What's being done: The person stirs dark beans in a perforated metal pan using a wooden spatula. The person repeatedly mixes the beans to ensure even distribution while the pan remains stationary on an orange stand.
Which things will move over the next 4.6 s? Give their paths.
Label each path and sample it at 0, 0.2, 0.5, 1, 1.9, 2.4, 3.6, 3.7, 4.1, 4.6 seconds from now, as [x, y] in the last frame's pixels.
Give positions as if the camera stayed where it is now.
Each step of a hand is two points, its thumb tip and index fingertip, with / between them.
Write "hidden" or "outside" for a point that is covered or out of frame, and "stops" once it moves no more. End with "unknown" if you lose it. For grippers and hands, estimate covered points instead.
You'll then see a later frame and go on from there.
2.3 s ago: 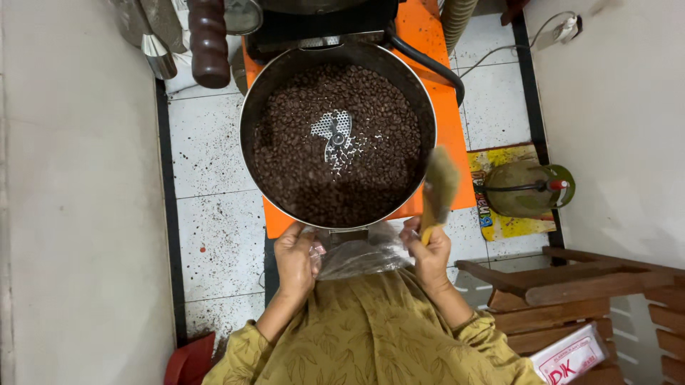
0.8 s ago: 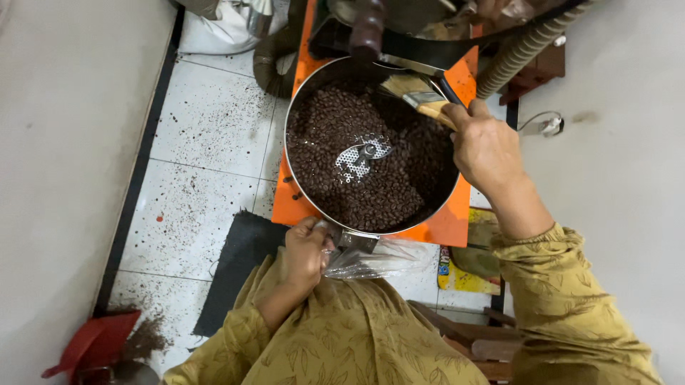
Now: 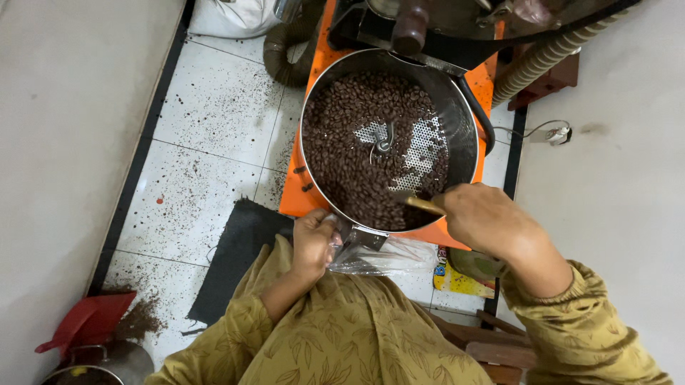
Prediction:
wooden-handled paintbrush: [420, 202] [406, 208] [392, 204] [350, 110] [446, 137] [434, 182] [351, 136] [362, 111] [432, 112] [442, 162]
dark roasted coffee beans: [369, 150] [366, 149] [368, 146] [370, 171] [376, 161] [371, 157] [373, 167] [376, 165] [379, 157] [379, 155]
right hand: [456, 213]/[457, 223] [435, 212]/[433, 217] [423, 204]/[409, 197] [395, 124]/[369, 110] [484, 146]/[490, 139] [476, 199]/[476, 203] [387, 137]/[371, 133] [399, 119]/[384, 112] [466, 125]/[475, 125] [488, 181]/[491, 188]

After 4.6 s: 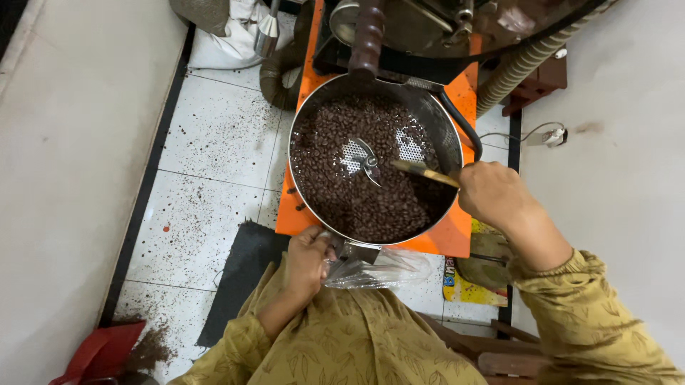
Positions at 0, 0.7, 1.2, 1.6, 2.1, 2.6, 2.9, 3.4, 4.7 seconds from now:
wooden-handled paintbrush: [428, 173] [386, 222] [388, 219] [386, 224] [346, 136] [419, 184] [396, 215] [395, 213] [365, 126]
dark roasted coffee beans: [369, 171] [361, 165] [358, 162] [363, 162] [368, 186] [362, 170] [363, 168] [363, 168] [369, 180]
right hand: [474, 189]/[477, 195] [412, 215]/[409, 222] [417, 212]/[412, 224] [415, 227]/[421, 228] [383, 142]/[378, 140] [454, 201]/[460, 203] [420, 221]/[423, 227] [421, 212]/[435, 224] [393, 137]/[387, 131]

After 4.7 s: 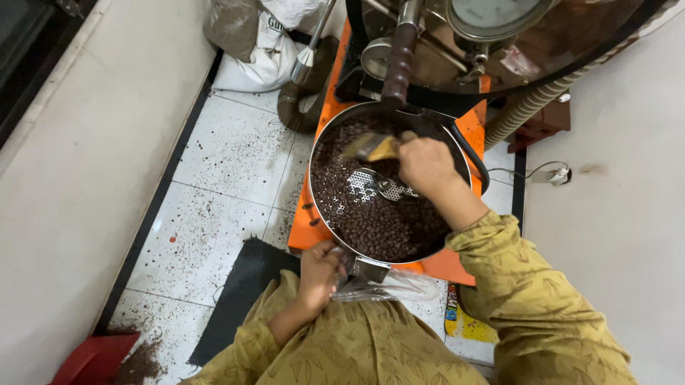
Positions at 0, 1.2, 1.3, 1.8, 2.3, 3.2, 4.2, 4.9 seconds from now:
wooden-handled paintbrush: [379, 148] [402, 227] [398, 235] [399, 238] [352, 201] [375, 132] [398, 242] [375, 210]
dark roasted coffee beans: [380, 198] [385, 186] [387, 184] [394, 180] [393, 173] [377, 199] [382, 182] [381, 175]
right hand: [405, 159]/[400, 153] [434, 230]/[434, 239] [436, 237]/[428, 247] [437, 233]/[424, 245] [384, 220]/[376, 218] [407, 145]/[406, 150] [433, 247]/[433, 267] [423, 224]/[399, 222]

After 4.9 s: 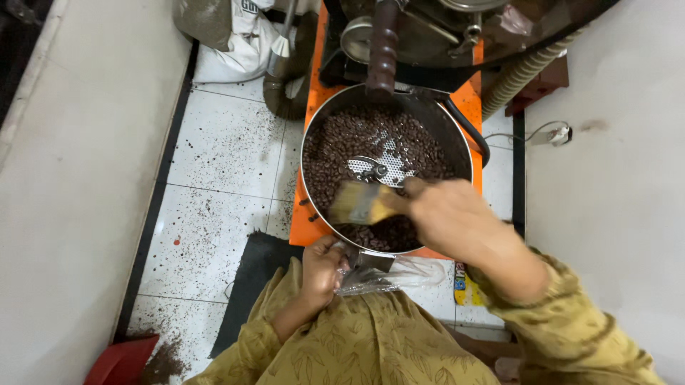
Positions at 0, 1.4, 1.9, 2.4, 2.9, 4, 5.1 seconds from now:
wooden-handled paintbrush: [370, 203] [396, 212] [385, 210] [383, 203] [393, 131] [400, 225] [395, 232]
dark roasted coffee beans: [372, 166] [372, 171] [375, 169] [373, 168] [375, 187] [374, 174] [374, 170]
right hand: [421, 213]/[397, 213] [447, 223]/[442, 239] [445, 222]/[442, 238] [438, 207]/[433, 214] [425, 145]/[429, 146] [439, 227]/[432, 240] [440, 237]/[444, 239]

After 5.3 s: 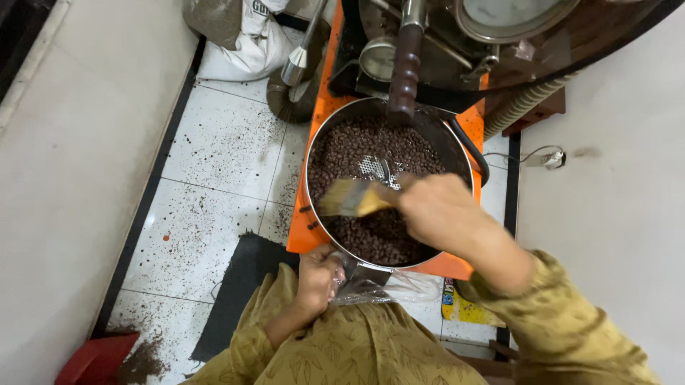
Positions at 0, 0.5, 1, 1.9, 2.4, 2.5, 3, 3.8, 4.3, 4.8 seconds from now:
wooden-handled paintbrush: [362, 198] [403, 145] [422, 221] [394, 246] [381, 222] [360, 201] [389, 240] [386, 246] [386, 238] [371, 144]
dark roasted coffee beans: [375, 180] [379, 195] [376, 190] [381, 188] [376, 184] [376, 183] [377, 186] [373, 185] [378, 185] [377, 208]
right hand: [414, 211]/[385, 199] [440, 162]/[425, 148] [459, 240]/[464, 249] [429, 250]/[424, 260] [425, 234]/[423, 241] [402, 224]/[402, 227] [428, 248]/[437, 255] [420, 254]/[422, 272] [440, 244]/[442, 258] [410, 147]/[383, 133]

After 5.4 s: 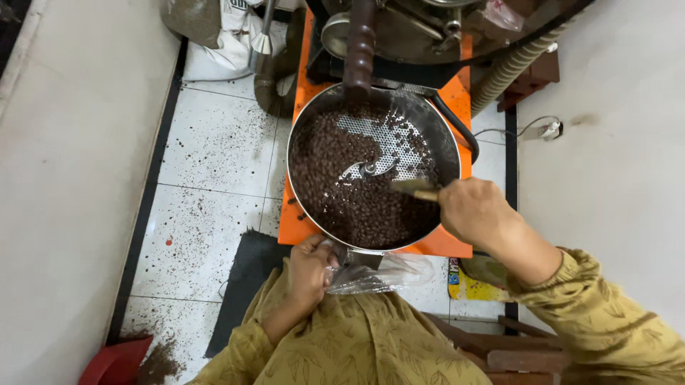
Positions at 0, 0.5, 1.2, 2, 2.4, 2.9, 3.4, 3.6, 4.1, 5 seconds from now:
wooden-handled paintbrush: [422, 190] [378, 215] [385, 233] [405, 127] [408, 198] [395, 207] [386, 232] [368, 212] [366, 127] [381, 229]
dark roasted coffee beans: [362, 187] [358, 176] [363, 174] [369, 190] [360, 185] [360, 183] [367, 174] [362, 166] [370, 195] [363, 172]
left hand: [327, 243]/[335, 243] [330, 245]/[337, 246] [331, 245]/[338, 248] [329, 259]/[333, 257] [331, 242]/[338, 245] [330, 242]/[336, 243] [330, 242]/[335, 245] [330, 242]/[337, 244] [332, 249]/[339, 247] [332, 242]/[339, 243]
right hand: [452, 201]/[455, 212] [428, 217]/[423, 238] [429, 228]/[438, 240] [439, 133]/[429, 124] [446, 211]/[450, 218] [439, 210]/[442, 226] [428, 230]/[422, 241] [426, 213]/[391, 203] [398, 130]/[387, 125] [419, 232]/[412, 250]

